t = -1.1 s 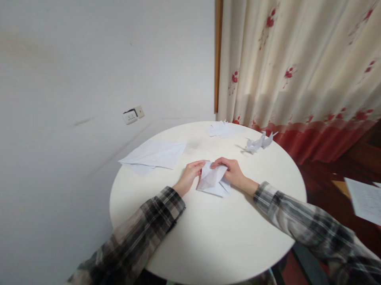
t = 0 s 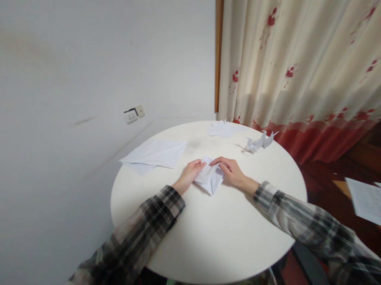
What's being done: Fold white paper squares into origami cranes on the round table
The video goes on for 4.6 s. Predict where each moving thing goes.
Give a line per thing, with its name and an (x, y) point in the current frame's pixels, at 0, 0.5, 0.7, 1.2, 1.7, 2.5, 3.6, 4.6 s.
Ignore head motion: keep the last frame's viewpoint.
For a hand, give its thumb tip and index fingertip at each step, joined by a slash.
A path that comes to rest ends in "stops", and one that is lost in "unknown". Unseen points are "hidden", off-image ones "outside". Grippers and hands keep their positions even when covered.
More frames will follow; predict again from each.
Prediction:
partly folded white origami paper: (209, 177) (208, 177) (208, 177) (208, 178) (209, 180) (208, 184) (210, 174) (215, 170)
left hand: (209, 164)/(208, 165) (207, 163)/(207, 162) (207, 163)/(208, 163) (207, 163)/(207, 164) (207, 166)/(208, 164) (204, 163)/(206, 167) (204, 162)/(205, 165) (219, 187)/(221, 166)
right hand: (219, 165)/(212, 166) (215, 167)/(211, 163) (213, 169)/(212, 160) (212, 169)/(212, 171) (212, 169)/(214, 174) (211, 172)/(211, 176) (216, 163)/(215, 167) (220, 160)/(219, 163)

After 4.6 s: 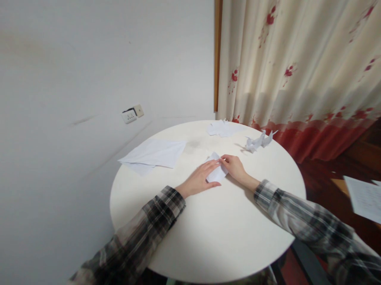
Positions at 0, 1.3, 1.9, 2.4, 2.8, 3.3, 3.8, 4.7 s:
partly folded white origami paper: (215, 169) (210, 173) (211, 171) (208, 165) (208, 165) (209, 166) stops
left hand: (220, 186)/(221, 165) (210, 169)/(212, 168) (212, 173)/(215, 172) (213, 176)/(217, 170) (214, 176)/(215, 166) (214, 173)/(212, 165) (215, 177)/(214, 165) (210, 169)/(211, 164)
right hand: (220, 159)/(219, 162) (211, 170)/(210, 160) (215, 169)/(209, 169) (217, 166)/(214, 165) (219, 165)/(218, 166) (219, 162)/(219, 163) stops

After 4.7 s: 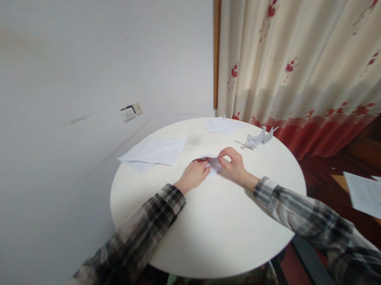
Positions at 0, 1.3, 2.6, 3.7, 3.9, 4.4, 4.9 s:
right hand: (220, 158)/(219, 160) (221, 157)/(220, 159) (221, 165)/(212, 167) (216, 163)/(209, 162) stops

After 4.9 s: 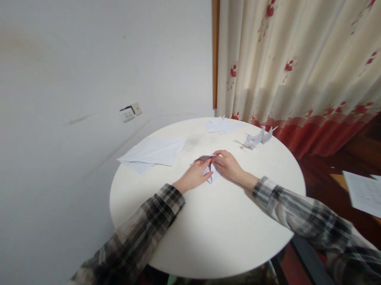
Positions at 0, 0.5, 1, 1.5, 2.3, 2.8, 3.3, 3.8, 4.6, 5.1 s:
left hand: (212, 172)/(213, 162) (212, 173)/(213, 162) (212, 174)/(213, 164) (212, 174)/(213, 165) (213, 175)/(213, 168) stops

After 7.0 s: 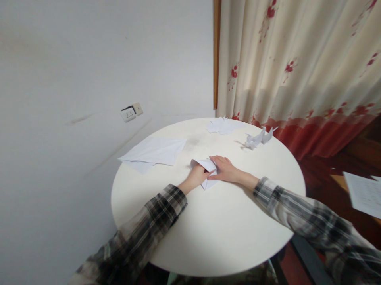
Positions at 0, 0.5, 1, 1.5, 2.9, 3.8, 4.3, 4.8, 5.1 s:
left hand: (213, 171)/(214, 164) (215, 171)/(214, 163) (214, 171)/(213, 164) (216, 167)/(217, 167) (209, 160)/(209, 160) (207, 158)/(199, 147) (207, 158)/(199, 147) (207, 157)/(205, 150) (209, 158)/(208, 153)

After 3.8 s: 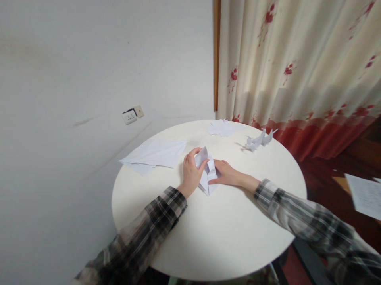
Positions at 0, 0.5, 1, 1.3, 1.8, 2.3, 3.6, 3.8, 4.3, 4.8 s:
partly folded white origami paper: (207, 173) (207, 173) (207, 175) (207, 175) (206, 178) (206, 179) (205, 180) stops
left hand: (207, 160)/(199, 149) (207, 160)/(199, 149) (207, 159)/(205, 153) (209, 160)/(208, 155) (210, 160)/(210, 162) (210, 159)/(211, 159) (211, 161)/(210, 161) (211, 161)/(211, 162) (210, 161)/(209, 165) (209, 160)/(207, 164)
right hand: (209, 185)/(206, 163) (209, 185)/(206, 163) (211, 187)/(207, 165) (212, 188)/(206, 165) (212, 191)/(204, 167) (212, 191)/(205, 167) (211, 179)/(208, 167) (211, 179)/(208, 166) (211, 179)/(208, 172) (211, 181)/(208, 172)

